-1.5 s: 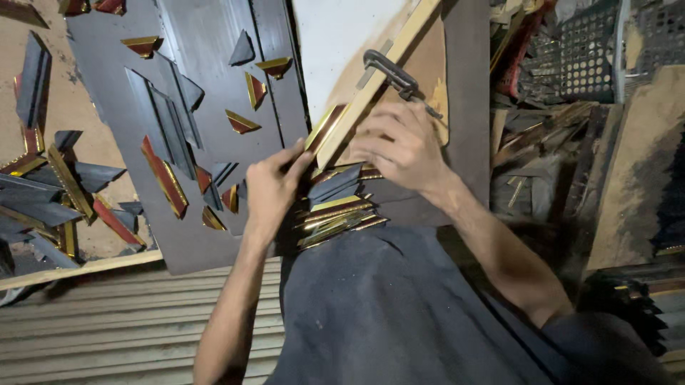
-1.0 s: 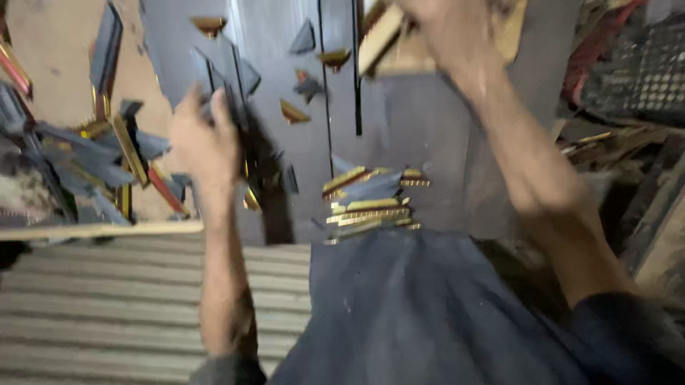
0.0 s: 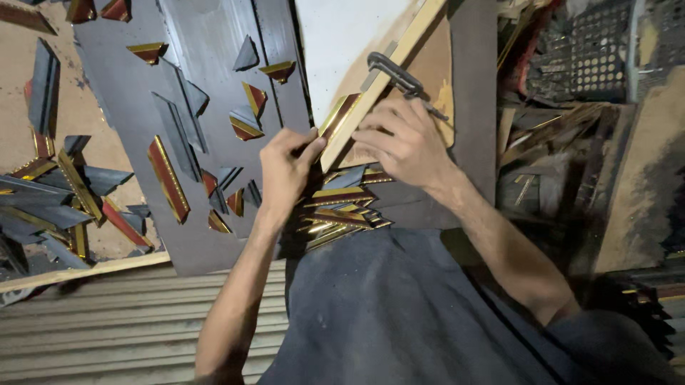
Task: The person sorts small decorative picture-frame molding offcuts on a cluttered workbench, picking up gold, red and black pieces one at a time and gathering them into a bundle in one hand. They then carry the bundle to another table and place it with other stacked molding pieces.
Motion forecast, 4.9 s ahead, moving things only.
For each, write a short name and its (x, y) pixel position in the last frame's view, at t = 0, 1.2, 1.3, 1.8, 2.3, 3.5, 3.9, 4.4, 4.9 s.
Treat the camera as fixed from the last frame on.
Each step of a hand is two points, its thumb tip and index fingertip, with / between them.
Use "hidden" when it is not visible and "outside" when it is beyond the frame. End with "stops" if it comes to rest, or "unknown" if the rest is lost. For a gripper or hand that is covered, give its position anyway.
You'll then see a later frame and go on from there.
wooden cutting sled with fence and C-clamp: (378, 75) (378, 75) (378, 75) (379, 77) (378, 47) (362, 9) (376, 69) stops
red and gold molding strip with dark back: hidden hidden (324, 181) (339, 119) (327, 105) hidden hidden hidden hidden
red and gold molding strip with dark back: (177, 135) (177, 135) (177, 135) (177, 135) (176, 131) (312, 36) (321, 104) (332, 185) (337, 177)
red and gold molding strip with dark back: (185, 105) (185, 105) (185, 105) (185, 105) (185, 105) (185, 105) (180, 94) (300, 135) (330, 126)
left hand: (319, 143)/(312, 133) (278, 197)/(254, 179) (318, 189)/(304, 174) (320, 150)/(314, 141) (203, 161)/(174, 148) (230, 124)/(212, 121) (191, 128)/(170, 126) (285, 164)/(276, 156) (311, 145)/(305, 143)
right hand: (362, 145)/(358, 135) (351, 189)/(347, 164) (348, 173)/(343, 157) (362, 136)/(353, 121) (348, 87)/(334, 78) (344, 42)/(326, 34) (354, 117)/(339, 109) (356, 162)/(353, 150) (354, 118)/(338, 107)

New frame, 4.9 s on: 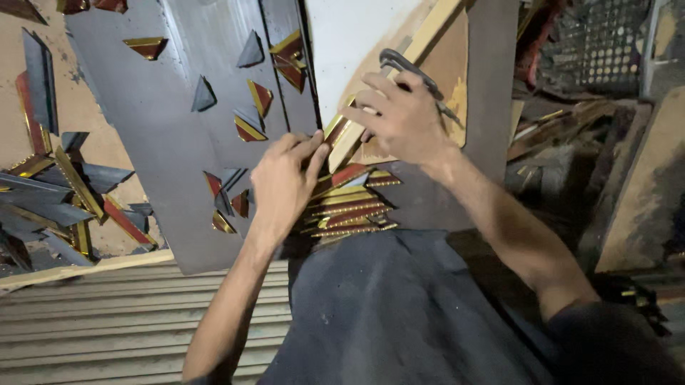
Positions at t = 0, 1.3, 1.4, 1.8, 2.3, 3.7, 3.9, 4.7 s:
wooden cutting sled with fence and C-clamp: (390, 71) (392, 52) stops
bundle of short red, gold and black molding pieces: (351, 205) (358, 199) (361, 203) (363, 197) (352, 185) (238, 184) (220, 186) (224, 206)
left hand: (319, 144)/(312, 141) (360, 234)/(345, 160) (359, 235)/(347, 164) (348, 216)/(345, 173) (348, 209)/(344, 160) (260, 212)/(188, 168) (259, 205)/(165, 180) (198, 215)/(237, 164)
right hand: (364, 115)/(347, 104) (386, 254)/(395, 237) (367, 256)/(381, 233) (348, 222)/(356, 206) (326, 204)/(349, 179) (246, 218)/(237, 148) (260, 192)/(221, 153) (231, 208)/(239, 190)

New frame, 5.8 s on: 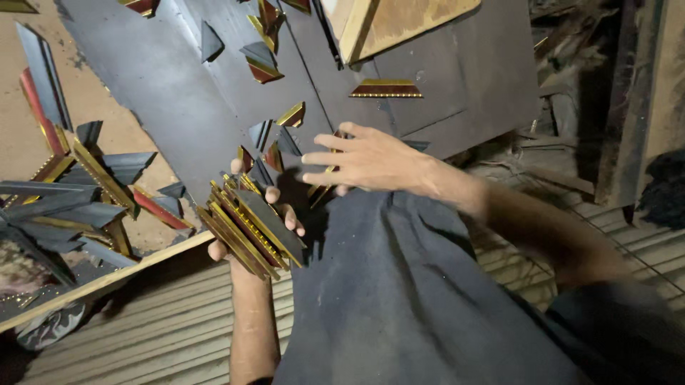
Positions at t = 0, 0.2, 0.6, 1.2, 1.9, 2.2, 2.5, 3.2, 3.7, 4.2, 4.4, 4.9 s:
bundle of short red, gold and black molding pieces: (252, 227) (254, 229) (257, 216) (288, 202) (365, 161) (414, 158) (450, 152) (409, 157) (393, 158) (398, 156) (400, 142) (433, 97)
short gold and black molding piece: (323, 184) (317, 190) (337, 160) (382, 102) hidden hidden hidden hidden hidden hidden hidden hidden
left hand: (214, 257)/(239, 164) (218, 261)/(236, 169) (223, 247)/(244, 159) (261, 221)/(282, 141) (344, 161)/(362, 126) (390, 166)/(393, 115) (428, 163)/(422, 105) (389, 166)/(400, 97) (374, 167)/(385, 106) (393, 167)/(380, 122) (417, 158)/(396, 95) (465, 110)/(458, 51)
right hand: (342, 190)/(312, 172) (331, 185)/(320, 170) (356, 167)/(350, 163) (411, 101)/(389, 73) (405, 140)/(403, 149) (437, 153)/(425, 155) (477, 157)/(462, 156) (472, 137)/(472, 105) (473, 121)/(484, 104) (430, 172)/(425, 140) (416, 165)/(423, 127) (432, 128)/(432, 86)

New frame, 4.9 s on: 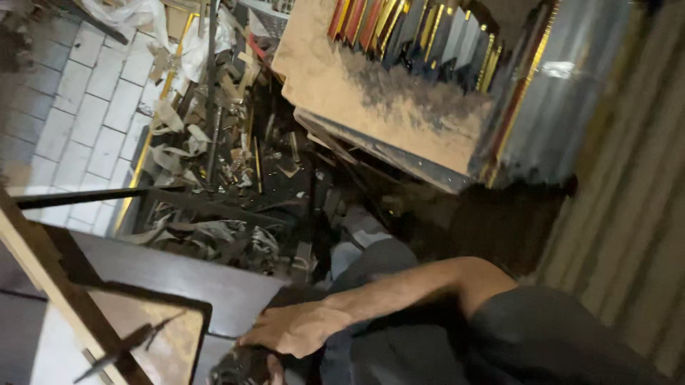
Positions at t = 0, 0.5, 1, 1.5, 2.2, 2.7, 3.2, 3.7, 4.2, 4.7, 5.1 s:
bundle of short red, gold and black molding pieces: (240, 368) (309, 26) (331, 7) (325, 8) (358, 11) (374, 18) outside outside outside outside outside
row of stacked molding pieces: (415, 37) (415, 37) (415, 37) (419, 50) (419, 61) (427, 55) (424, 34) outside outside outside outside
left hand: (277, 330)/(214, 344) (337, 26)/(327, 7) (357, 7)/outside (355, 20)/outside (392, 25)/outside (407, 45)/outside (410, 20)/outside outside outside outside outside
right hand: (277, 355)/(240, 346) (306, 53)/(324, 37) (297, 32)/(341, 25) (469, 44)/(507, 58) (460, 55)/(492, 75) (457, 41)/(496, 63) (450, 9)/(489, 37) outside/(490, 9) outside outside outside

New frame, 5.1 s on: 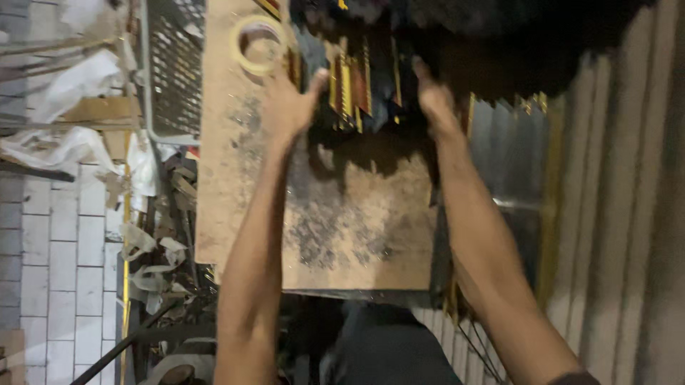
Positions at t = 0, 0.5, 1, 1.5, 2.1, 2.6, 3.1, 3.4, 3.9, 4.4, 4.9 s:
bundle of short red, gold and black molding pieces: (312, 66) (268, 114) hidden hidden hidden hidden hidden hidden hidden hidden hidden
row of stacked molding pieces: (369, 81) (348, 90) hidden hidden hidden hidden hidden hidden hidden hidden hidden
left hand: (337, 49)/(264, 27) (238, 200)/(216, 184) outside outside outside outside outside outside outside outside outside
right hand: (412, 60)/(426, 59) (410, 48)/(436, 31) (253, 380)/(245, 376) outside outside outside outside outside outside outside outside

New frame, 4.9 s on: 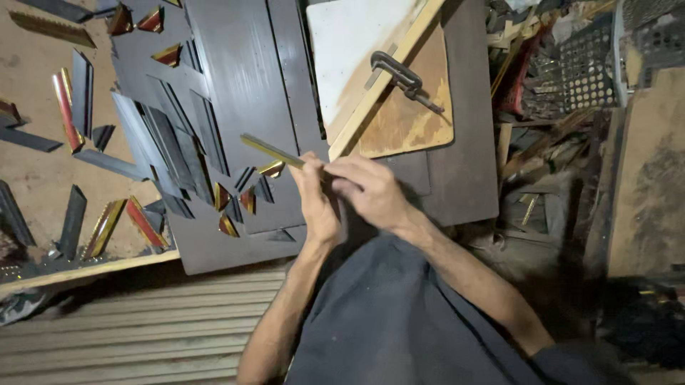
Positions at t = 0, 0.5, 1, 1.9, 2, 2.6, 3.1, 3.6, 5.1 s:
wooden cutting sled with fence and C-clamp: (381, 77) (378, 82) (374, 81) (379, 88) (379, 88) (353, 21) (384, 97) (379, 92) (379, 92)
red and gold molding strip with dark back: (274, 153) (318, 143) (335, 121) (345, 210) (355, 219) stops
red and gold molding strip with dark back: (211, 130) (211, 130) (211, 130) (205, 127) (275, 143) (314, 32) (345, 162) (353, 213) hidden
red and gold molding strip with dark back: hidden hidden hidden hidden hidden hidden (174, 168) (305, 161) (351, 214)
red and gold molding strip with dark back: hidden hidden hidden hidden (183, 118) (183, 118) (183, 118) (183, 118) (328, 149)
left hand: (302, 162)/(309, 155) (306, 174)/(294, 159) (321, 149)/(314, 146) (215, 159)/(208, 152) (269, 171)/(253, 156) (240, 135)/(223, 137) (185, 169)/(172, 164) (289, 180)/(281, 172) (314, 167)/(306, 159)
right hand: (336, 185)/(330, 159) (362, 129)/(363, 98) (359, 113)/(339, 101) (359, 200)/(354, 195) (360, 202)/(356, 196) (350, 74)/(341, 65) (357, 152)/(351, 146) (380, 176)/(380, 168) (369, 193)/(368, 177)

